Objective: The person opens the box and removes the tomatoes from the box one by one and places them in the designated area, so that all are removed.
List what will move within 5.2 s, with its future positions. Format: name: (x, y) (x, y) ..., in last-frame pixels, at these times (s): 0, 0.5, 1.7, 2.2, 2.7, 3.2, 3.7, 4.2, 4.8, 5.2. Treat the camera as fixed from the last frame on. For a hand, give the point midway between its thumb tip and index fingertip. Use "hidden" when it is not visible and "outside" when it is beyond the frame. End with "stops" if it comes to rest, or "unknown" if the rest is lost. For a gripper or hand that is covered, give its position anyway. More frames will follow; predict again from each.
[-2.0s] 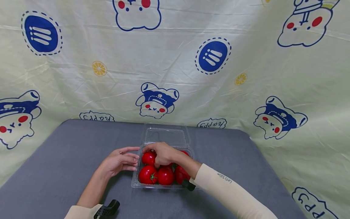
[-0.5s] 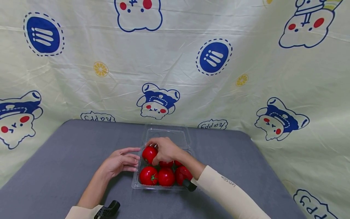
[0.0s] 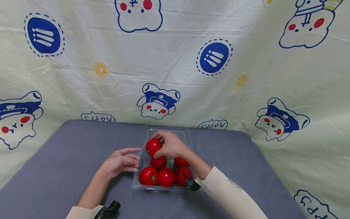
red tomato: (154, 147) (157, 146) (179, 141) (188, 141) (194, 139) (199, 137) (203, 138) (205, 140) stops
right hand: (159, 147) (163, 145) (183, 140) (193, 140) (201, 137) (206, 135) (209, 136) (211, 138) (211, 141) (211, 141)

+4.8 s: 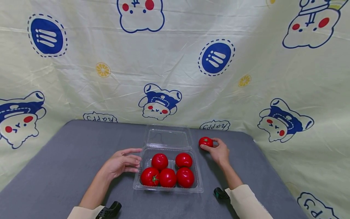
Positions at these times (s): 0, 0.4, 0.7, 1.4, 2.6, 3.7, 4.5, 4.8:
right hand: (213, 141) (213, 142) (213, 142) (213, 142) (199, 135) (170, 146) (163, 153) (163, 155)

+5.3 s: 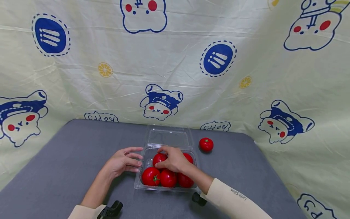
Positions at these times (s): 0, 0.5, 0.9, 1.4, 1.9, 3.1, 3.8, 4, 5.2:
red tomato: (160, 161) (160, 161) (160, 161) (160, 161) (160, 160) (165, 150) stops
right hand: (163, 157) (163, 159) (163, 159) (163, 158) (164, 156) (169, 147) (171, 145) stops

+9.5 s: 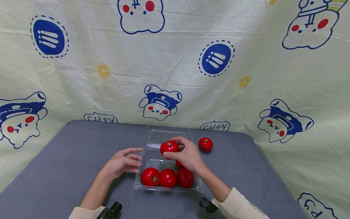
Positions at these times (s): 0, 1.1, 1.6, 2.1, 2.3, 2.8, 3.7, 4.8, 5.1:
red tomato: (169, 149) (187, 148) (198, 146) (208, 142) (213, 140) (222, 142) (222, 145) stops
right hand: (174, 146) (193, 145) (204, 144) (215, 139) (219, 136) (228, 138) (228, 142) stops

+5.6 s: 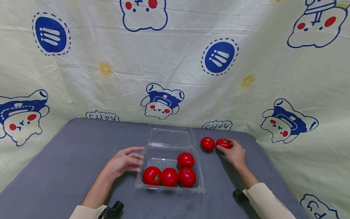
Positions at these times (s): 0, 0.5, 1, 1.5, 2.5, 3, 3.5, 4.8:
right hand: (229, 142) (230, 142) (229, 135) (218, 133) (194, 146) (190, 152) (190, 156) (188, 157)

